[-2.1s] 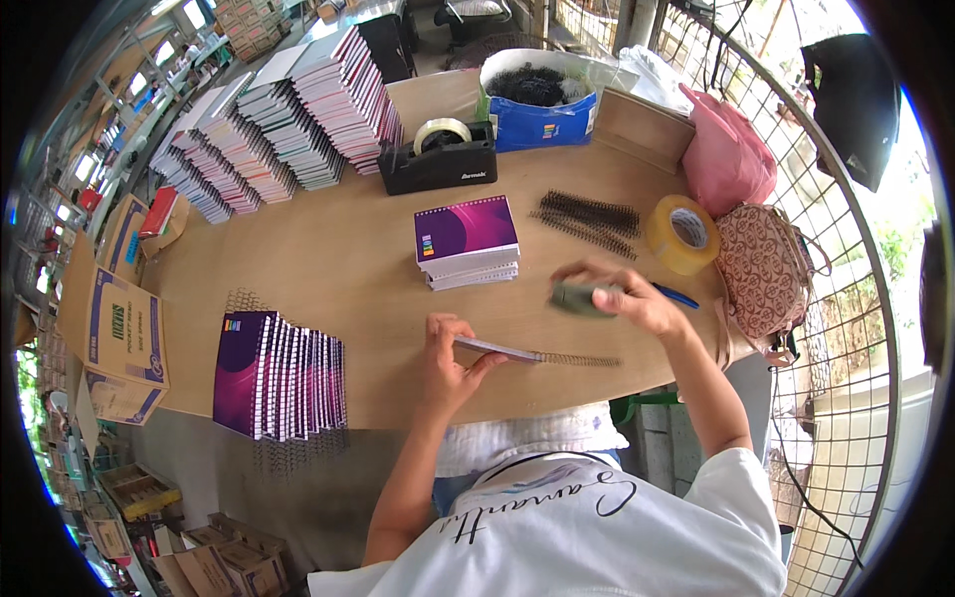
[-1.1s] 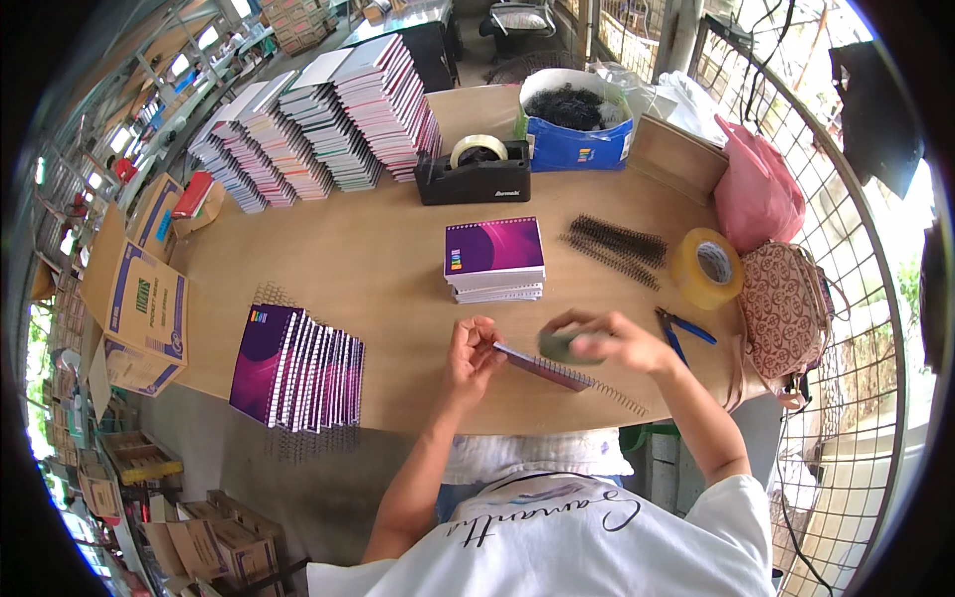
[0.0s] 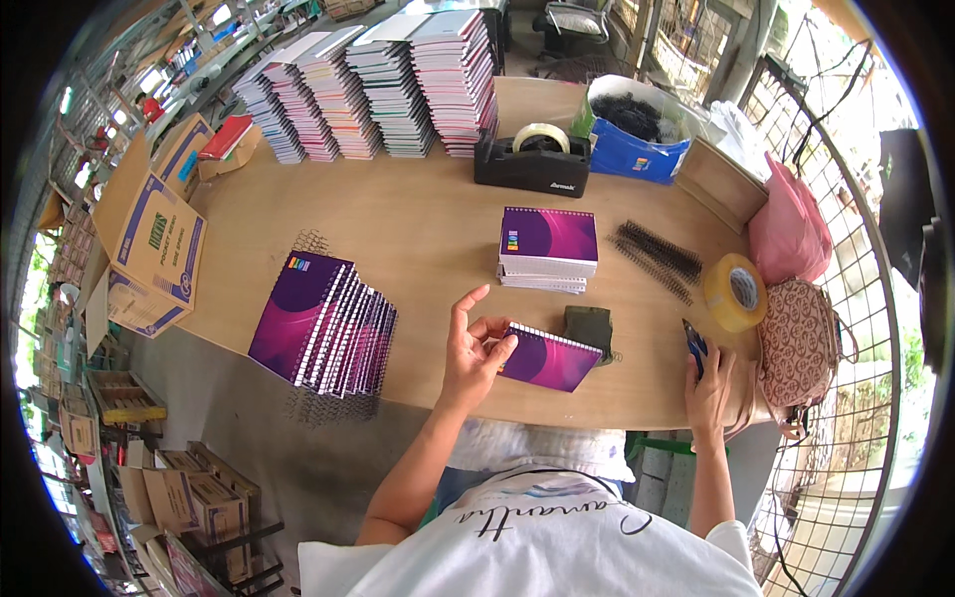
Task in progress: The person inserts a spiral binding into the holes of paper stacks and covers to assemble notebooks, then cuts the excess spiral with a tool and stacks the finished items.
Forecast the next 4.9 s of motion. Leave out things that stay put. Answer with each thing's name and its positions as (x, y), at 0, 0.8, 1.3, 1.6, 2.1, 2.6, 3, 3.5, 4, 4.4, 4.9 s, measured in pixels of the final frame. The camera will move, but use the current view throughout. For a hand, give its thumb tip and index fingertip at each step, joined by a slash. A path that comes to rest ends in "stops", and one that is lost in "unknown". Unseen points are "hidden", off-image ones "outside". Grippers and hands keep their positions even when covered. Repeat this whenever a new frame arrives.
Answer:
dark green rubber pad: (588, 328) (588, 328) (588, 328) (588, 328) (601, 325) (646, 331) (682, 335) (697, 328) stops
blue-handled cutters: (695, 346) (558, 347) (676, 335) (677, 337) (706, 346) stops
purple notebook: (548, 360) (543, 384) (284, 305) (295, 302) stops
black spiral coil: (563, 340) (558, 365) (243, 280) (260, 283) (268, 279) (276, 275) stops
left hand: (517, 341)/(485, 287) (513, 354)/(479, 292) (240, 338)/(229, 312) (256, 335)/(250, 306) (564, 274)/(572, 250) (605, 231)/(622, 227) (632, 261)/(633, 257) (554, 264)/(593, 252) (554, 262)/(590, 248) (550, 267)/(590, 257) (549, 268)/(590, 255)
right hand: (683, 363)/(704, 338) (565, 368)/(562, 334) (676, 341)/(688, 324) (675, 341)/(687, 321) (583, 345)/(591, 306) (642, 323)/(655, 288) (669, 331)/(688, 290) (632, 320)/(650, 279) (631, 298)/(642, 262) (629, 299)/(637, 265) (620, 315)/(632, 275)

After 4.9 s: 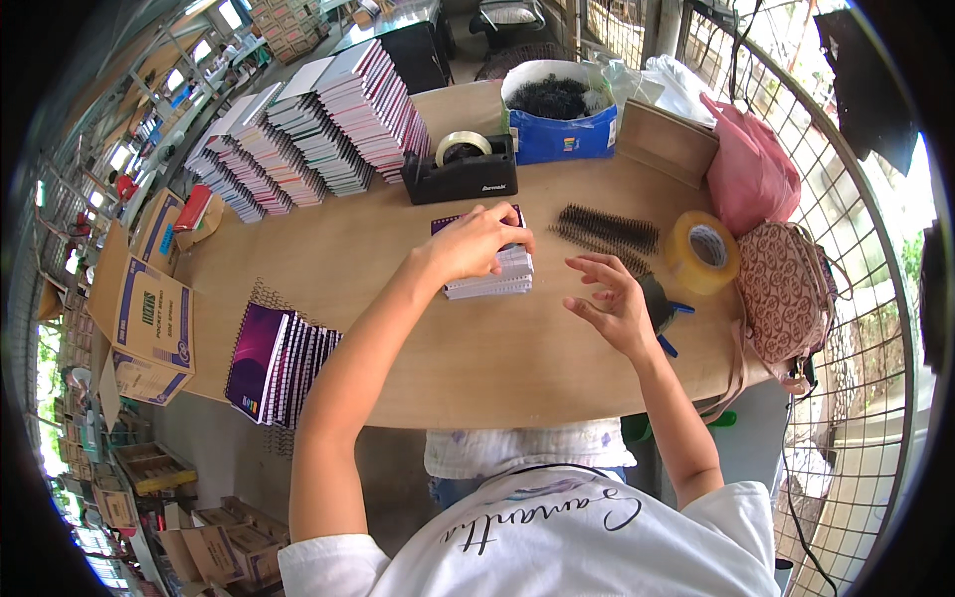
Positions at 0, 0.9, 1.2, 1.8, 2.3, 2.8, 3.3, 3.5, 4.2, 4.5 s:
dark green rubber pad: (655, 301) (655, 301) (655, 301) (655, 301) (655, 301) (655, 301) (655, 301) (655, 301) (579, 314) (546, 336)
purple notebook: (477, 228) (493, 237) (474, 227) (512, 328) (500, 340) (499, 348) (494, 348) (495, 349) (500, 352) (506, 352)
black spiral coil: hidden hidden hidden hidden (579, 314) (570, 332) (560, 335) (551, 339) (584, 353) (576, 369)
left hand: (490, 273)/(528, 250) (479, 236)/(485, 169) (454, 236)/(393, 188) (489, 330)/(486, 314) (478, 337)/(472, 332) (476, 345)/(470, 339) (473, 346)/(466, 342) (473, 348)/(467, 342) (505, 353)/(472, 335) (510, 354)/(478, 337)
right hand: (564, 306)/(570, 261) (530, 199)/(535, 216) (513, 218)/(532, 194) (597, 240)/(603, 231) (577, 320)/(564, 310) (559, 339)/(552, 331) (547, 346)/(542, 329) (537, 349)/(536, 332) (589, 319)/(568, 316) (567, 339)/(551, 340)

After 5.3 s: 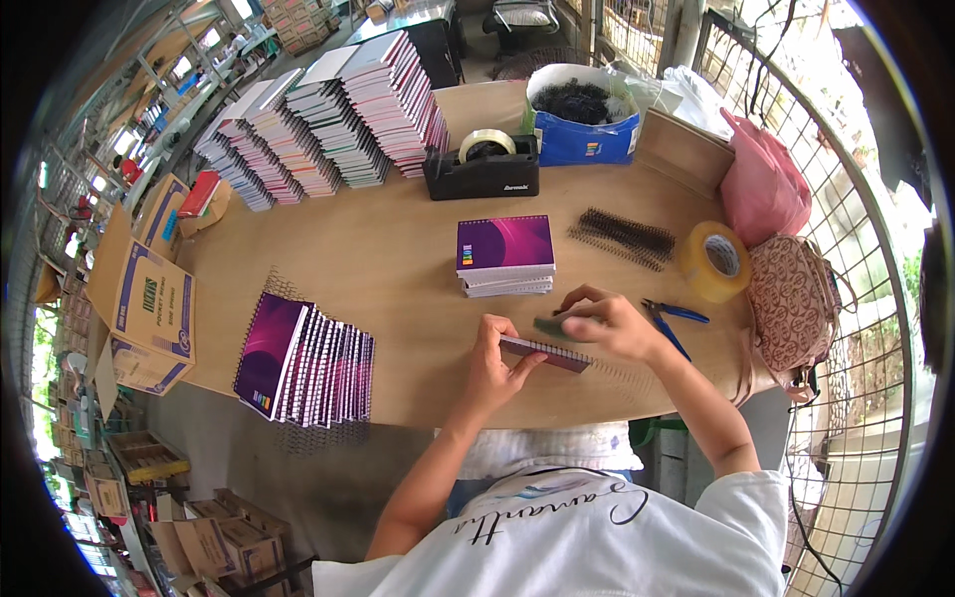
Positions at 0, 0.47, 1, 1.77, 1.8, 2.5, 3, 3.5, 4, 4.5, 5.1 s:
dark green rubber pad: (561, 327) (553, 326) (540, 334) (540, 334) (540, 334) (540, 334) (612, 327) (657, 316) stops
blue-handled cutters: (667, 319) (667, 319) (658, 320) (515, 372) (527, 364) (629, 339) (694, 319) stops
purple notebook: (545, 354) (545, 358) (532, 360) (529, 392) (528, 390) (278, 361) (263, 353) stops
purple notebook: (503, 242) (503, 242) (503, 242) (503, 242) (503, 242) (503, 242) (503, 242) (501, 239) (507, 241) (520, 245) (504, 330)
black spiral coil: (579, 361) (572, 354) (549, 345) (555, 377) (551, 375) (392, 376) (285, 368) stops
left hand: (549, 354)/(513, 335) (509, 344)/(485, 309) (501, 348)/(462, 293) (504, 353)/(462, 294) (505, 352)/(464, 295) (302, 299)/(314, 291) (539, 291)/(558, 253) (523, 270)/(553, 254) (524, 268)/(548, 245) (520, 242)/(542, 211) (481, 336)/(475, 309)
right hand: (568, 327)/(564, 324) (549, 323)/(547, 330) (657, 326)/(678, 292) (566, 355)/(550, 334) (566, 360)/(554, 337) (649, 337)/(654, 308) (611, 357)/(608, 319) (634, 359)/(646, 301) (615, 284)/(612, 238) (586, 198)/(571, 217) (608, 248)/(607, 234)

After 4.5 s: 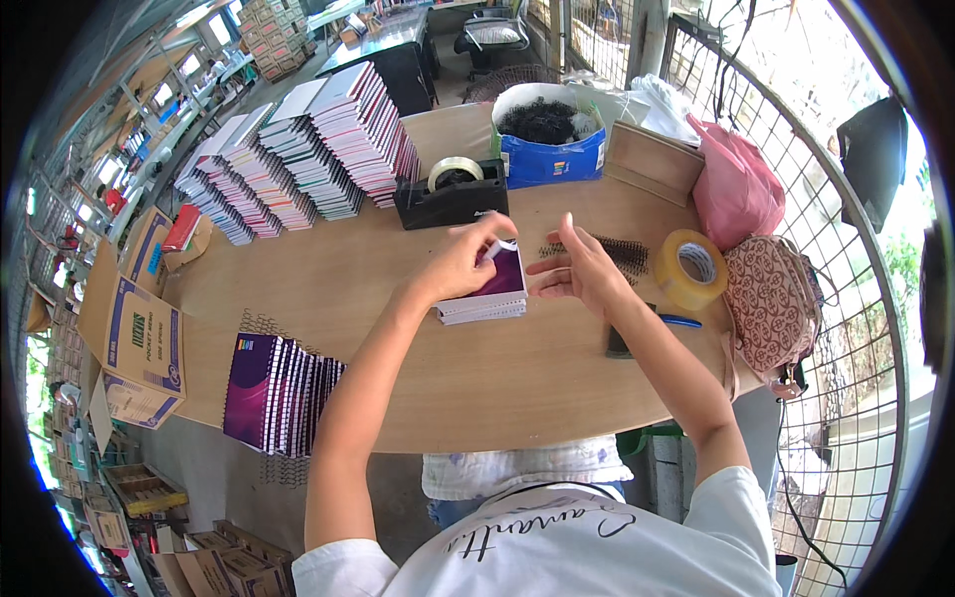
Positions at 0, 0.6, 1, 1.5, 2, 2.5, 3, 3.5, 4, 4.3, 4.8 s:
dark green rubber pad: (621, 339) (621, 339) (621, 339) (621, 339) (621, 339) (621, 339) (544, 365) (545, 346) (522, 362) (520, 350) (547, 343)
blue-handled cutters: (679, 321) (679, 321) (679, 321) (679, 321) (679, 321) (679, 321) (679, 321) (679, 321) (679, 321) (679, 321) (637, 332)
purple notebook: (492, 270) (481, 354) (491, 360) (490, 369) (484, 370) (479, 375) (495, 375) (519, 381) (521, 379) (530, 387) (511, 391)
black spiral coil: hidden (584, 259) (563, 313) (553, 357) (543, 355) (545, 357) (574, 383) (581, 389) (558, 387) (544, 382) (527, 377)
left hand: (492, 266)/(512, 235) (460, 361)/(451, 336) (473, 362)/(470, 356) (472, 363)/(469, 359) (470, 368)/(462, 365) (460, 375)/(454, 370) (501, 379)/(466, 360) (523, 382)/(487, 361) (482, 366)/(456, 334) (488, 364)/(461, 331) (474, 371)/(436, 323)
right hand: (554, 220)/(542, 238) (583, 265)/(580, 251) (562, 314)/(545, 303) (541, 361)/(532, 351) (537, 366)/(525, 349) (560, 352)/(549, 311) (569, 363)/(544, 363) (551, 338)/(540, 344) (529, 342)/(526, 355) (517, 352)/(521, 349) (634, 341)/(644, 311)

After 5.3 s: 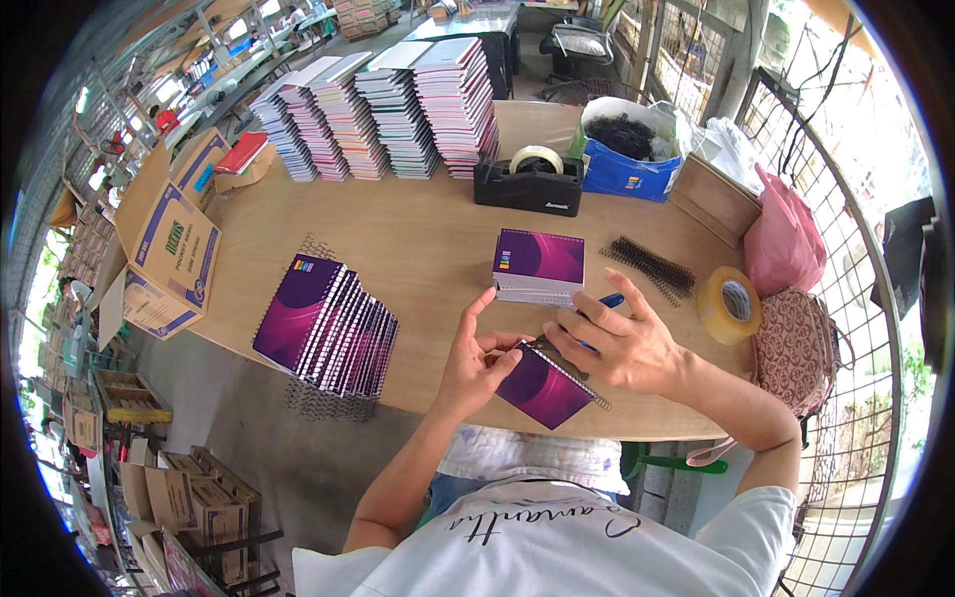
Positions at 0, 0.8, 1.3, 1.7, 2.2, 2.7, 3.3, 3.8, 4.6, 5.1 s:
dark green rubber pad: (586, 341) (586, 341) (656, 339) (663, 336) (662, 326) (668, 332) stops
blue-handled cutters: (588, 316) (655, 345) (706, 337) stops
purple notebook: (545, 387) (294, 308) stops
purple notebook: (539, 257) (539, 257) (539, 257) (539, 257) (539, 250) (542, 251) (558, 257) (526, 332) (535, 345) (537, 357)
black spiral coil: (567, 373) (270, 279) (279, 279) stops
black spiral coil: hidden hidden hidden hidden hidden hidden hidden hidden (655, 251) (607, 342)
left hand: (520, 352)/(492, 290) (249, 335)/(236, 304) (444, 404)/(425, 323) (550, 289)/(587, 275) (548, 288)/(581, 273) (551, 281)/(580, 270) (546, 254)/(573, 203) (495, 331)/(499, 306) (517, 338)/(511, 329) (519, 346)/(513, 341)
right hand: (583, 350)/(563, 331) (659, 352)/(672, 329) (645, 363)/(646, 330) (646, 380)/(666, 335) (618, 365)/(633, 309) (627, 258)/(628, 238) (591, 212)/(589, 239) (644, 273)/(649, 262) (652, 251)/(649, 238) (597, 345)/(586, 335)

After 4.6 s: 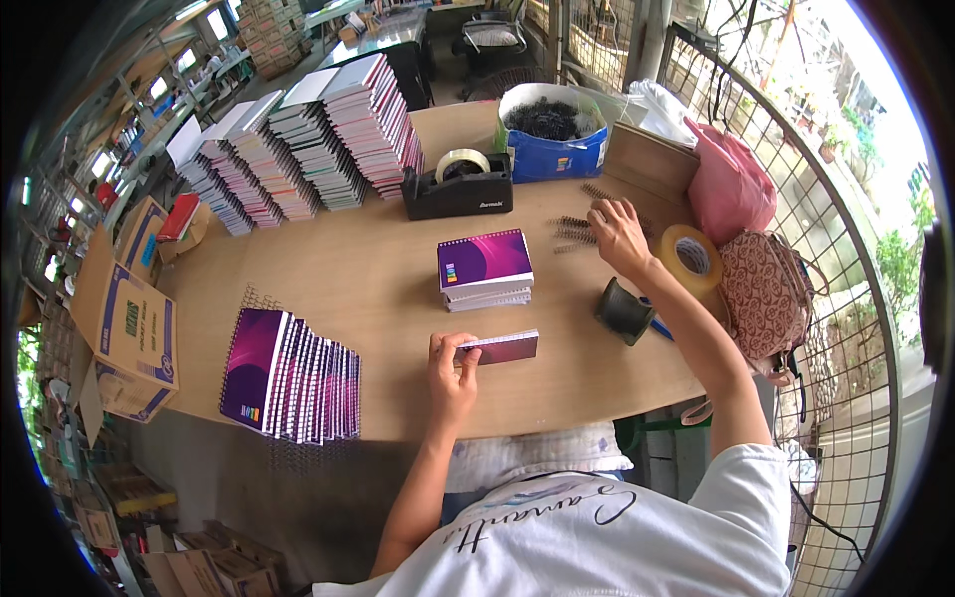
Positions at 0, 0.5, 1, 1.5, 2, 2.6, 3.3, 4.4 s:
dark green rubber pad: (622, 310) (622, 310) (622, 310) (622, 310) (629, 314) (578, 321) (549, 339) (533, 335)
purple notebook: (498, 349) (503, 361) (501, 363) (503, 365) (488, 374) (503, 372) (508, 372) (521, 378)
black spiral coil: (600, 227) (570, 329) (564, 347) (552, 353) (573, 370) (585, 372) (594, 379) (547, 375)
left hand: (480, 345)/(472, 338) (483, 353)/(476, 350) (482, 355)/(473, 351) (485, 360)/(475, 358) (466, 368)/(460, 364) (482, 365)/(475, 361) (508, 374)/(483, 361) (485, 365)/(455, 334)
right hand: (597, 227)/(591, 215) (560, 334)/(548, 327) (554, 358)/(542, 349) (543, 364)/(543, 348) (643, 337)/(606, 297) (607, 329)/(550, 323) (550, 361)/(543, 348) (537, 327)/(538, 341)

